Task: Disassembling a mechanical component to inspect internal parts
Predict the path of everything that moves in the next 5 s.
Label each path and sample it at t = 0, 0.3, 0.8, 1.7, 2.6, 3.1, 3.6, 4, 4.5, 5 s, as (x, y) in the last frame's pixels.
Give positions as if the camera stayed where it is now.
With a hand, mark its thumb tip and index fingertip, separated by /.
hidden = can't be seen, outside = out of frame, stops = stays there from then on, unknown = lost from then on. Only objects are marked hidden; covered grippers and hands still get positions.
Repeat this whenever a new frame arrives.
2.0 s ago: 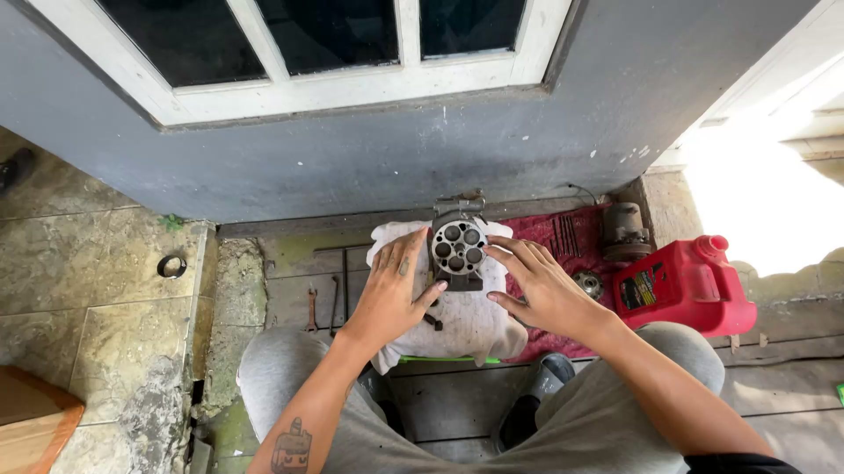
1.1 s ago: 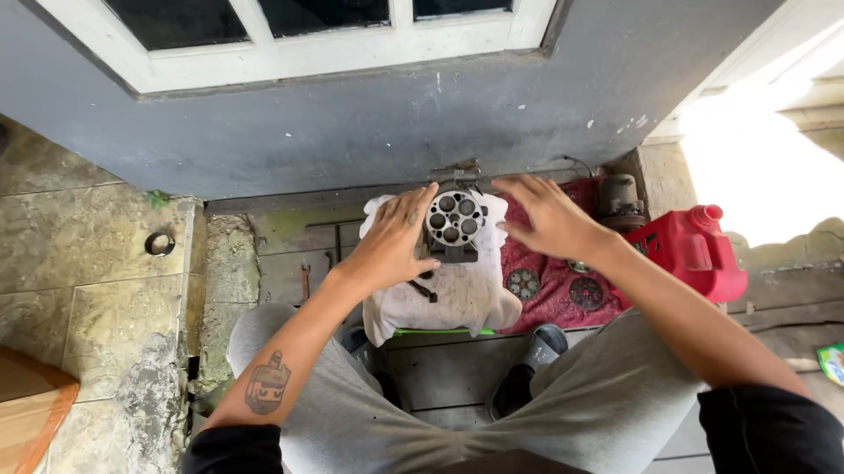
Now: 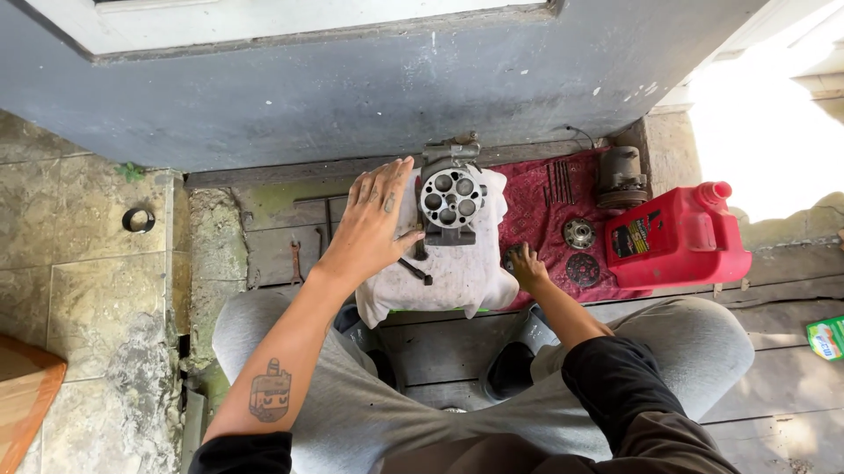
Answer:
round valve plate with five pale circles: (514, 261) (511, 265) (518, 253) (489, 178) (459, 168) (456, 165) (448, 167) (450, 176) (449, 189) (448, 191)
left hand: (420, 234)/(410, 158) (418, 237)/(407, 160) (417, 227)/(404, 151) (460, 195)/(461, 161) (435, 185)/(430, 141) (450, 219)/(425, 136) (445, 215)/(417, 137) (453, 219)/(420, 151) (446, 230)/(421, 166) (441, 230)/(424, 171)
right hand: (513, 268)/(513, 251) (509, 276)/(516, 249) (516, 248)/(517, 240) (504, 163)/(498, 141) (486, 203)/(484, 134) (490, 199)/(473, 127) (483, 201)/(465, 130) (476, 209)/(464, 137) (470, 216)/(459, 152) (469, 221)/(462, 158)

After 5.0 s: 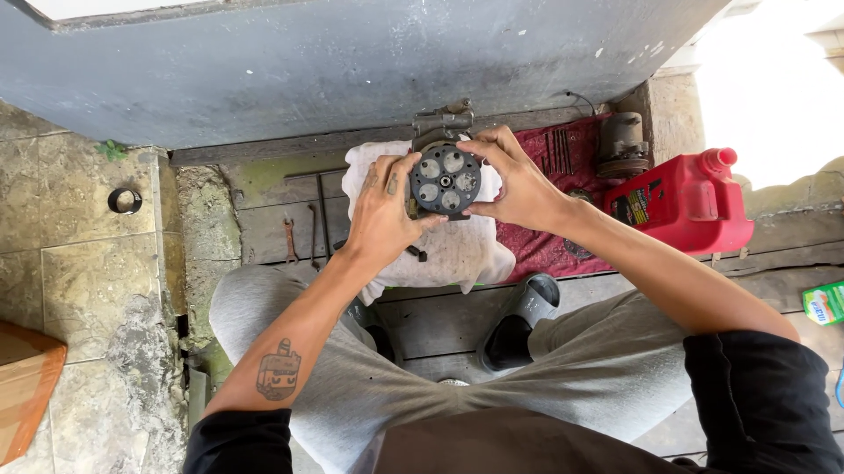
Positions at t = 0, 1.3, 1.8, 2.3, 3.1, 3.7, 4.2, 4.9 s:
right hand: (467, 208)/(459, 143) (471, 207)/(455, 134) (465, 208)/(474, 132) (459, 208)/(472, 139) (456, 204)/(468, 143) (454, 206)/(459, 146) (453, 207)/(461, 147) (447, 211)/(458, 153)

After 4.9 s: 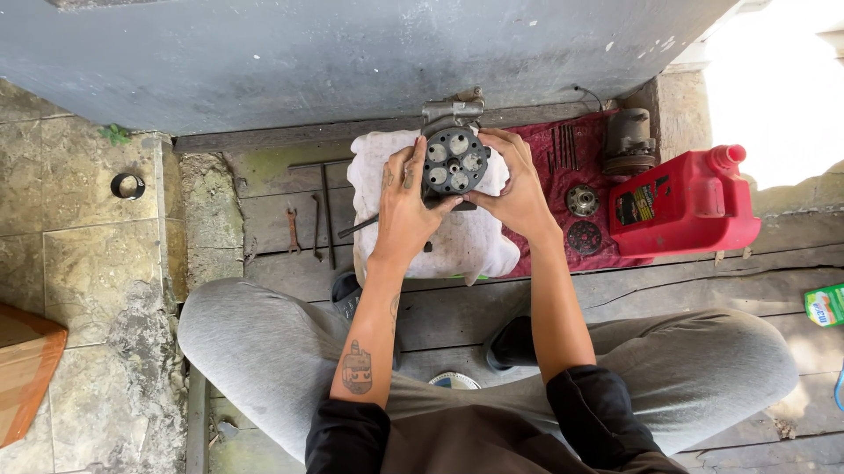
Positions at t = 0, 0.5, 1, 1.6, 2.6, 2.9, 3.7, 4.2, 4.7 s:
left hand: (463, 199)/(426, 136) (460, 199)/(424, 140) (471, 193)/(425, 150) (481, 198)/(425, 165) (445, 202)/(423, 155) (443, 200)/(422, 152) (448, 204)/(422, 151) stops

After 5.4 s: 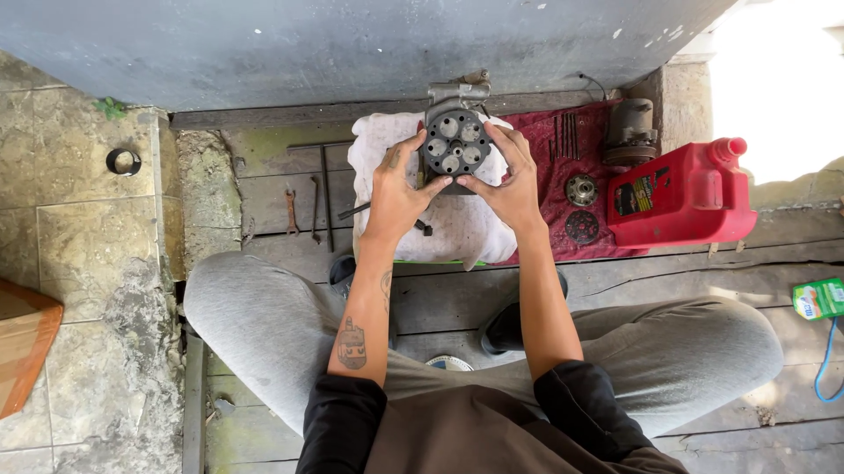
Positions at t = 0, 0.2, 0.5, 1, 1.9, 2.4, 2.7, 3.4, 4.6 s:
left hand: (450, 182)/(426, 134) (452, 179)/(426, 133) (452, 182)/(426, 133) (437, 151)/(421, 122) (429, 160)/(421, 129) (426, 163)/(423, 141) (427, 163)/(422, 136) (437, 173)/(427, 133) (453, 177)/(428, 129)
right hand: (452, 180)/(484, 122) (454, 179)/(484, 121) (453, 180)/(484, 122) (578, 148)/(578, 152) (498, 139)/(501, 113) (479, 144)/(480, 115) (487, 142)/(493, 110) (467, 179)/(478, 117) (457, 176)/(479, 116)

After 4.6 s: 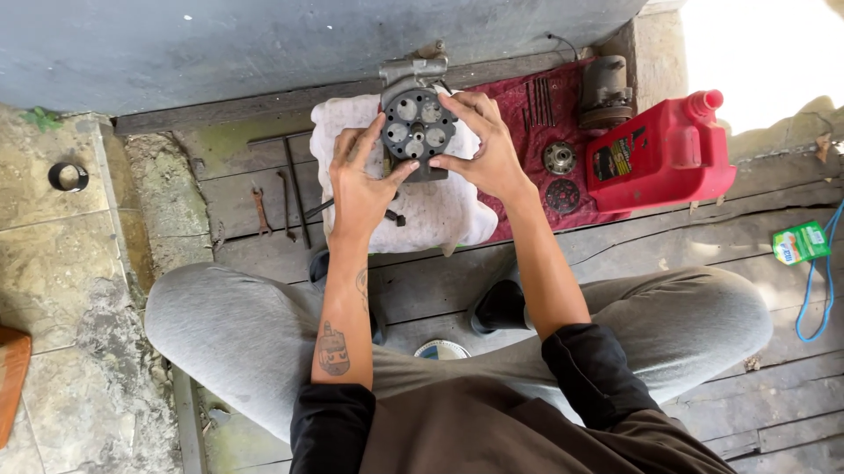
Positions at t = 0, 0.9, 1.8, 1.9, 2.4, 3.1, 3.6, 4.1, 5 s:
round valve plate with five pale circles: (418, 125) (427, 119) (414, 126) (412, 125) (401, 115) hidden hidden hidden hidden
thin dark perforated gasket: (563, 196) (569, 196) (559, 163) (553, 143) (467, 131) (411, 121) (406, 128) (412, 121) (415, 128)
left hand: (419, 165)/(385, 116) (425, 157)/(394, 112) (412, 166)/(383, 120) (408, 166)/(379, 117) (412, 152)/(399, 117) (385, 145)/(376, 126) (369, 129)/(356, 105) (386, 141)/(373, 112) (388, 145)/(379, 118)
right hand: (424, 163)/(438, 96) (553, 200)/(578, 182) (570, 159)/(575, 147) (564, 138)/(571, 125) (504, 126)/(503, 105) (444, 142)/(454, 91) (446, 140)/(450, 109) (450, 132)/(454, 109) (447, 130)/(451, 103)

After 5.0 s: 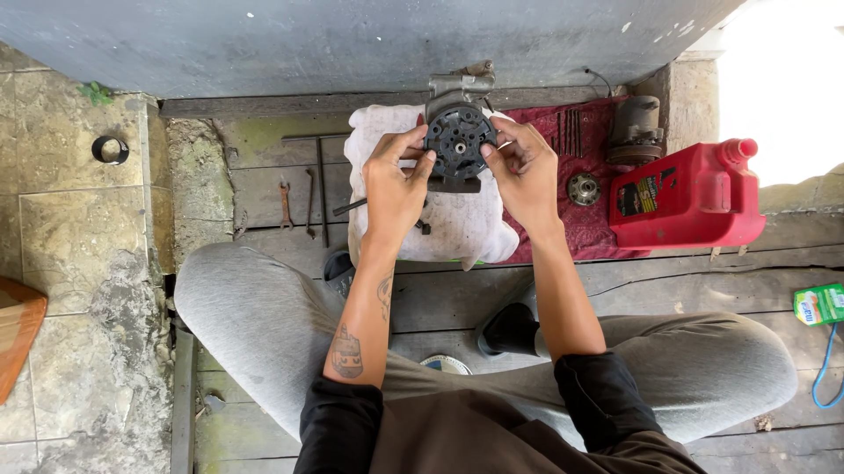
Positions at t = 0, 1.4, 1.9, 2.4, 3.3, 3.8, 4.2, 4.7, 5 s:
domed metal compressor cover: (584, 188) (584, 188) (584, 188) (584, 188) (589, 193) (582, 194) (621, 95) (476, 121) (465, 141)
left hand: (428, 154)/(424, 127) (425, 152)/(421, 129) (424, 155)/(426, 124) (424, 154)/(430, 121) (418, 143)/(417, 116) (393, 141)/(391, 118) (399, 130)/(392, 104) (490, 178)/(427, 93) (472, 172)/(438, 104)
right hand: (486, 147)/(494, 122) (471, 158)/(490, 118) (459, 175)/(482, 115) (462, 171)/(483, 114) (587, 189)/(601, 181) (582, 199)/(592, 187) (617, 106)/(638, 92) (478, 147)/(493, 116) (459, 169)/(461, 141)

